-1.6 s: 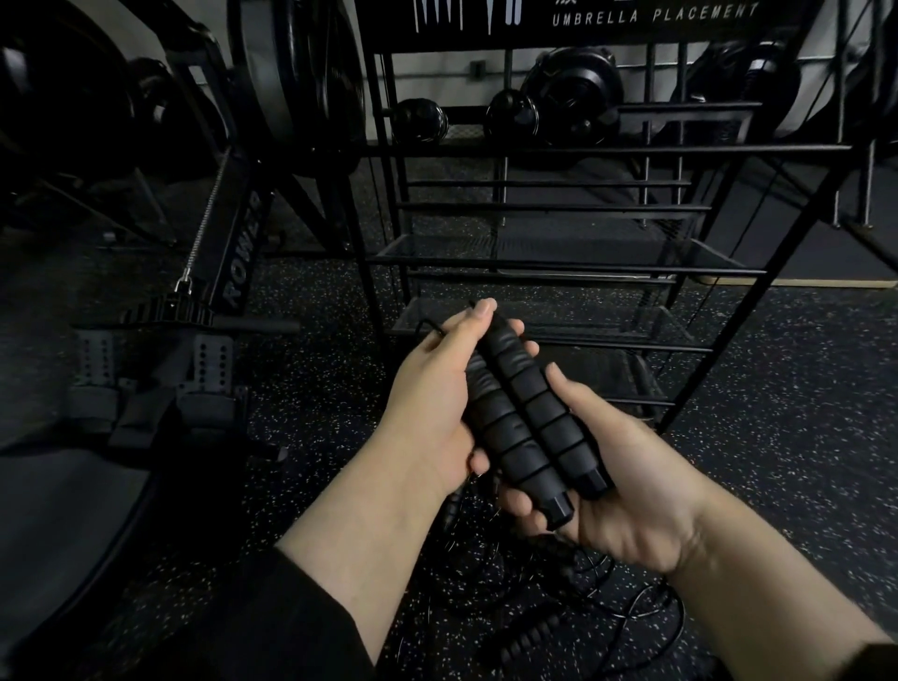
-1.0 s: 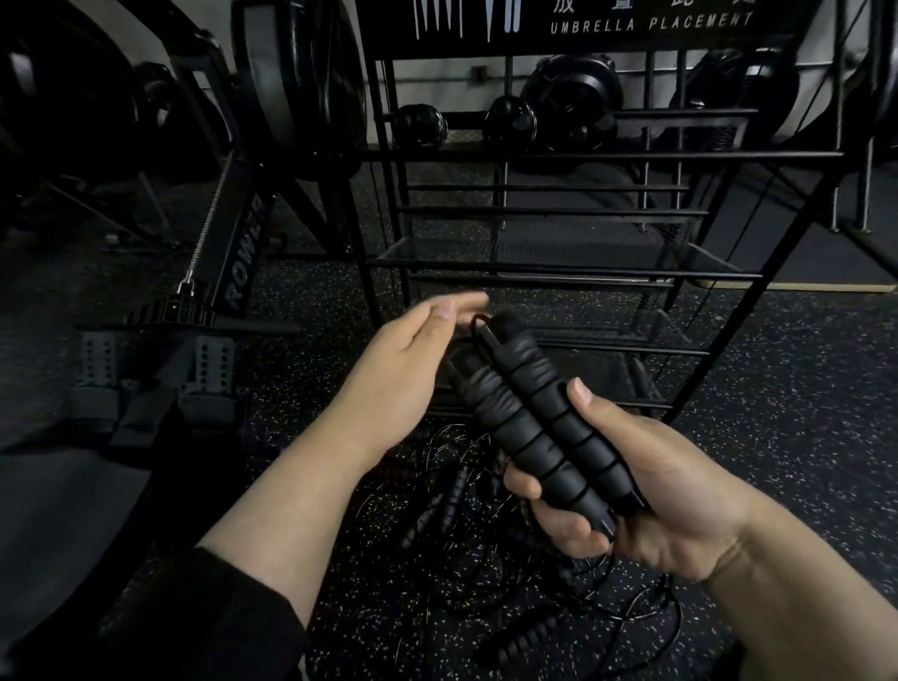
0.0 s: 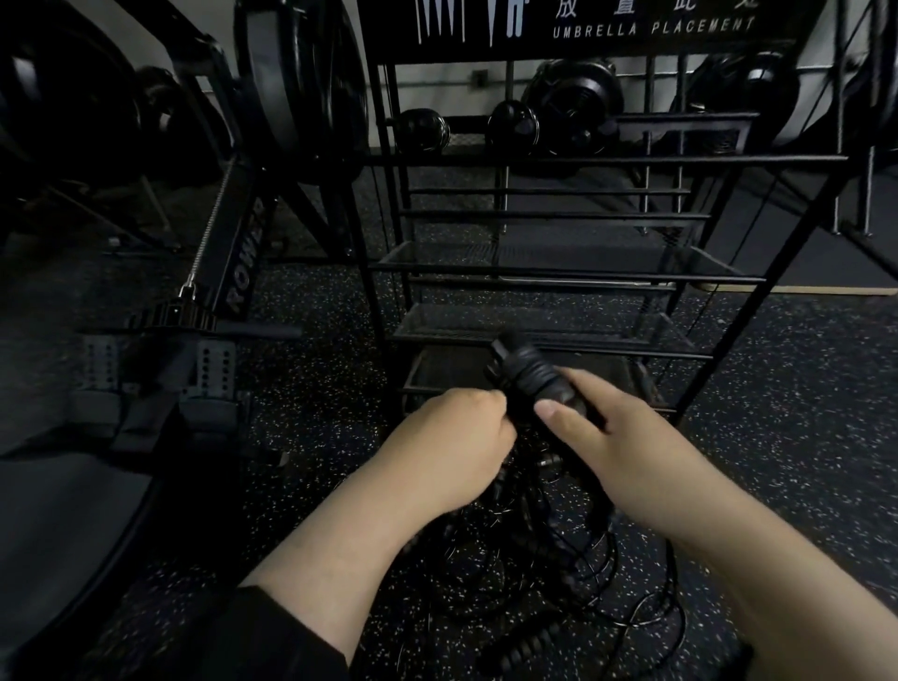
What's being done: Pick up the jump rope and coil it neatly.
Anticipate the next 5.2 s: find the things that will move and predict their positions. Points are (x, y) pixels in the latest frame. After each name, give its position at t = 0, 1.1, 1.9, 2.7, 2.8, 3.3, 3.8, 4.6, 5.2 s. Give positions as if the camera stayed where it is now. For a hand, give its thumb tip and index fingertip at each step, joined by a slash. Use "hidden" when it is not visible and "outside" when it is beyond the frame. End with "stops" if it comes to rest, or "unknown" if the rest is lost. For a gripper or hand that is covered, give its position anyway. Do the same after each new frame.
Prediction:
black jump rope with foam handles: (550, 396) (502, 500) (579, 380) (542, 479) (536, 485) (572, 409) (584, 352) (545, 480) (539, 419)
left hand: (503, 413)/(488, 442) (558, 464)/(519, 451) (531, 405)/(551, 410) (551, 452)/(534, 453) (553, 445)/(525, 441) (526, 398)/(563, 415) (547, 384)/(559, 414) (547, 440)/(540, 444) (539, 387)/(553, 418)
right hand: (538, 399)/(526, 381) (509, 494)/(542, 530) (597, 357)/(595, 388) (548, 489)/(556, 459) (562, 490)/(555, 461) (620, 424)/(585, 427) (617, 363)/(594, 368) (535, 522)/(542, 471) (608, 448)/(601, 406)

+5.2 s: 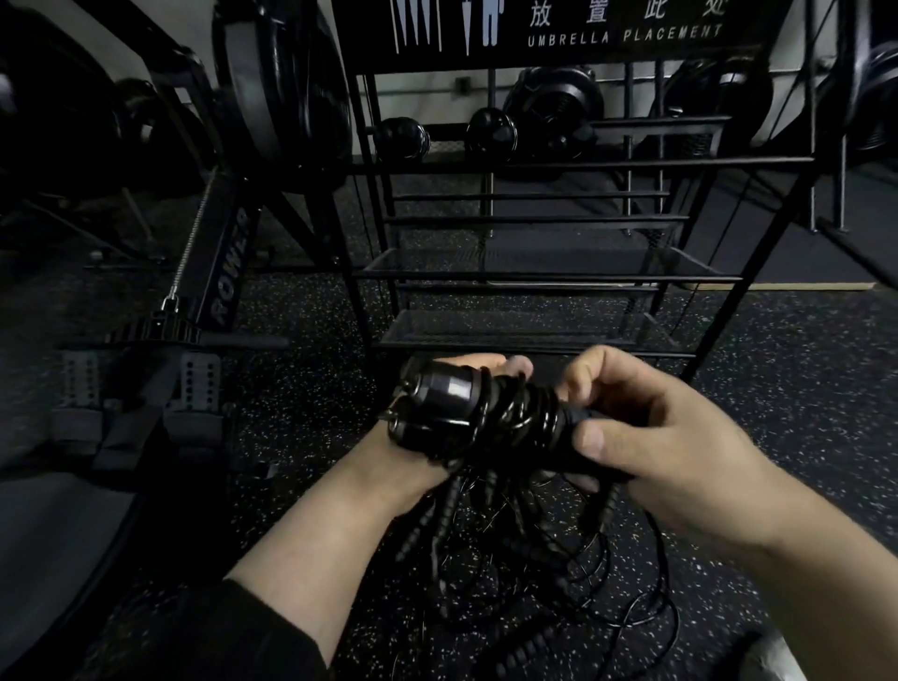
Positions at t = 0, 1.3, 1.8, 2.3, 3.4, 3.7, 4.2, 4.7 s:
black jump rope with foam handles: (516, 424) (561, 359) (617, 296) (659, 279) (550, 356) (557, 377) (519, 471) (503, 485)
left hand: (518, 392)/(531, 423) (515, 397)/(537, 405) (515, 437)/(518, 442) (440, 399)/(456, 413) (525, 394)/(539, 388) (523, 412)/(509, 448) (531, 428)/(517, 432) (520, 367)/(502, 428)
right hand: (578, 452)/(575, 410) (583, 371)/(577, 357) (649, 309)/(651, 271) (694, 292)/(711, 257) (573, 372)/(566, 323) (557, 397)/(575, 335) (522, 508)/(513, 433) (561, 535)/(545, 440)

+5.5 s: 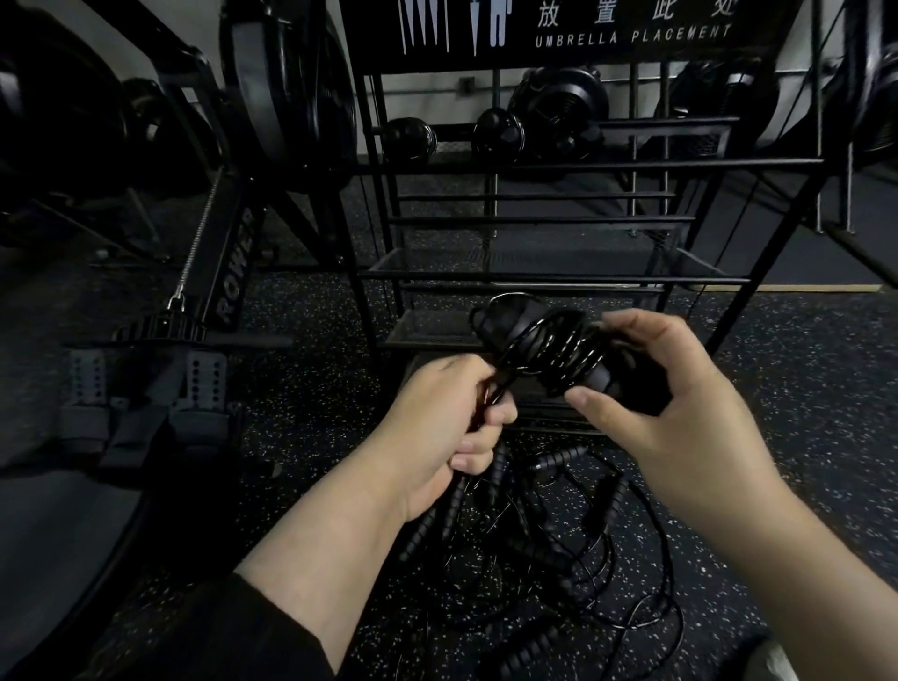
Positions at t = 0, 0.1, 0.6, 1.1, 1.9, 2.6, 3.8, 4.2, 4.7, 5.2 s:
black jump rope with foam handles: (568, 354) (570, 357) (556, 379) (601, 361) (553, 372) (574, 370) (547, 378) (565, 380) (568, 376) (566, 372)
left hand: (492, 374)/(500, 388) (496, 392)/(489, 398) (535, 351)/(541, 377) (546, 363)/(533, 407) (553, 358)/(551, 391) (561, 369)/(547, 400) (551, 369)/(530, 410) (556, 370)/(554, 393) (557, 377)/(535, 411) (552, 360)/(547, 394)
right hand: (569, 399)/(597, 324) (566, 399)/(593, 308) (578, 391)/(583, 333) (572, 381)/(601, 331) (566, 389)/(565, 319) (548, 429)/(562, 386) (548, 405)/(569, 308) (563, 408)/(563, 344) (537, 420)/(558, 339) (590, 368)/(578, 319)

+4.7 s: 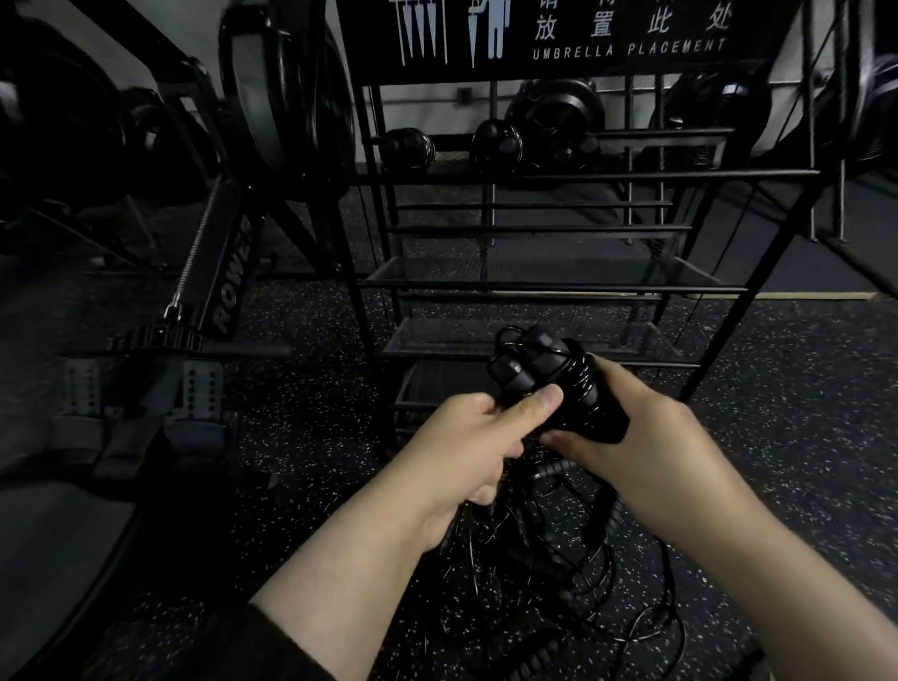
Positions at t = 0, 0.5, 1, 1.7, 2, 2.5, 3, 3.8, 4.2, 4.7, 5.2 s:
black jump rope with foam handles: (568, 388) (566, 385) (568, 400) (575, 390) (570, 400) (595, 386) (578, 391) (567, 409) (595, 426) (583, 418) (564, 411)
left hand: (558, 389)/(535, 423) (552, 372)/(548, 406) (578, 402)/(585, 422) (589, 431)/(591, 429) (523, 453)/(529, 448) (532, 403)/(552, 431) (529, 372)/(536, 379) (535, 375)/(537, 349) (540, 393)/(563, 369) (550, 392)/(562, 380) (537, 395)/(541, 387)
right hand: (538, 432)/(558, 350) (591, 381)/(578, 331) (586, 417)/(559, 376) (564, 426)/(562, 383) (537, 448)/(585, 370) (568, 425)/(598, 341) (552, 436)/(581, 351) (538, 450)/(537, 352) (560, 394)/(566, 376) (558, 404)/(560, 373) (552, 412)/(542, 378)

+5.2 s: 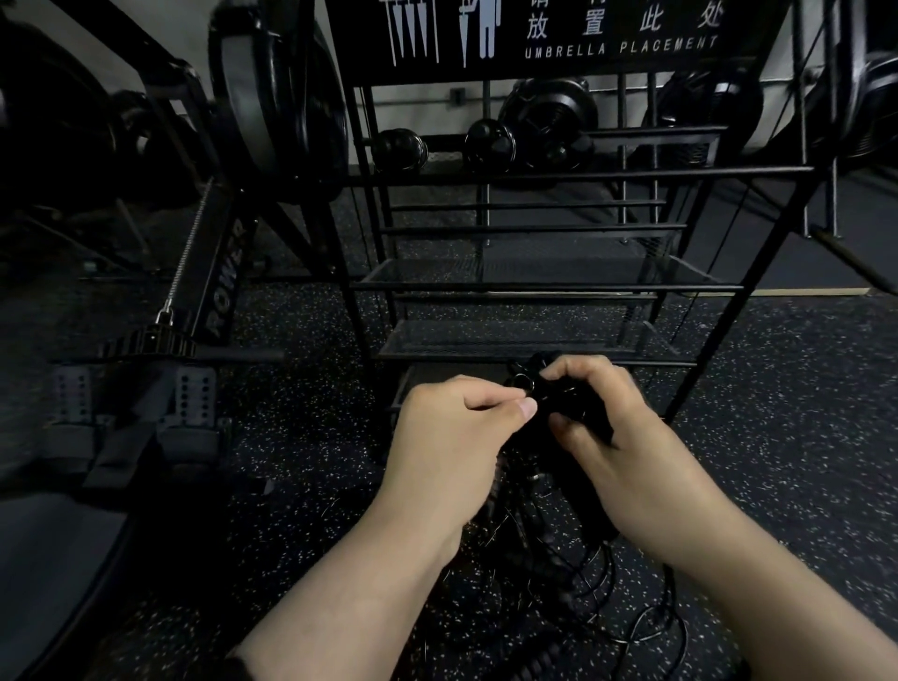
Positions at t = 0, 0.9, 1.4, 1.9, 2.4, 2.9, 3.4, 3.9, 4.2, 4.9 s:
black jump rope with foam handles: (561, 414) (559, 435) (542, 448) (548, 445) (553, 460) (560, 445) (555, 446) (600, 436) (648, 408) (576, 423)
left hand: (533, 398)/(537, 389) (523, 426)/(524, 422) (509, 456)/(528, 447) (508, 449)/(522, 450) (518, 434)/(531, 437) (519, 417)/(533, 400) (471, 373)/(500, 355) (543, 458)/(560, 471) (485, 383)/(495, 425) (506, 354)/(529, 338)
right hand: (548, 415)/(538, 381) (552, 442)/(531, 433) (544, 464)/(530, 448) (542, 472)/(532, 398) (537, 483)/(527, 439) (528, 456)/(522, 401) (538, 419)/(532, 385) (593, 390)/(582, 393) (652, 354)/(618, 369) (560, 391)/(573, 354)

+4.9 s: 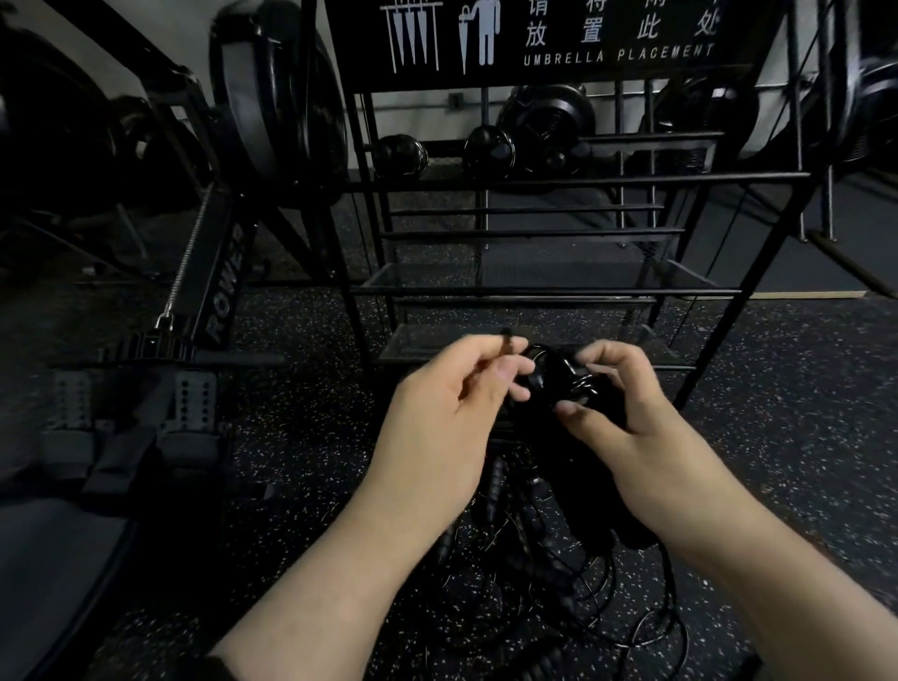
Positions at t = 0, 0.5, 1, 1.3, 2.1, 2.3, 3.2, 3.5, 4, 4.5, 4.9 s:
black jump rope with foam handles: (578, 428) (573, 429) (577, 426) (573, 426) (564, 428) (553, 433) (557, 457) (551, 445) (544, 399) (601, 323) (673, 118)
left hand: (508, 359)/(531, 343) (529, 370)/(530, 340) (535, 382)/(531, 350) (536, 386)/(529, 358) (518, 390)/(529, 406) (510, 396)/(520, 412) (516, 367)/(547, 393) (499, 367)/(540, 392) (494, 343)/(526, 361) (526, 273)/(530, 296) (472, 224)/(481, 221)
right hand: (562, 396)/(575, 359) (551, 412)/(569, 379) (559, 395)/(559, 365) (552, 406)/(551, 381) (544, 437)/(541, 390) (532, 453)/(518, 368) (512, 461)/(519, 376) (533, 427)/(544, 360) (556, 427)/(545, 400) (638, 363)/(625, 334) (691, 113)/(691, 120)

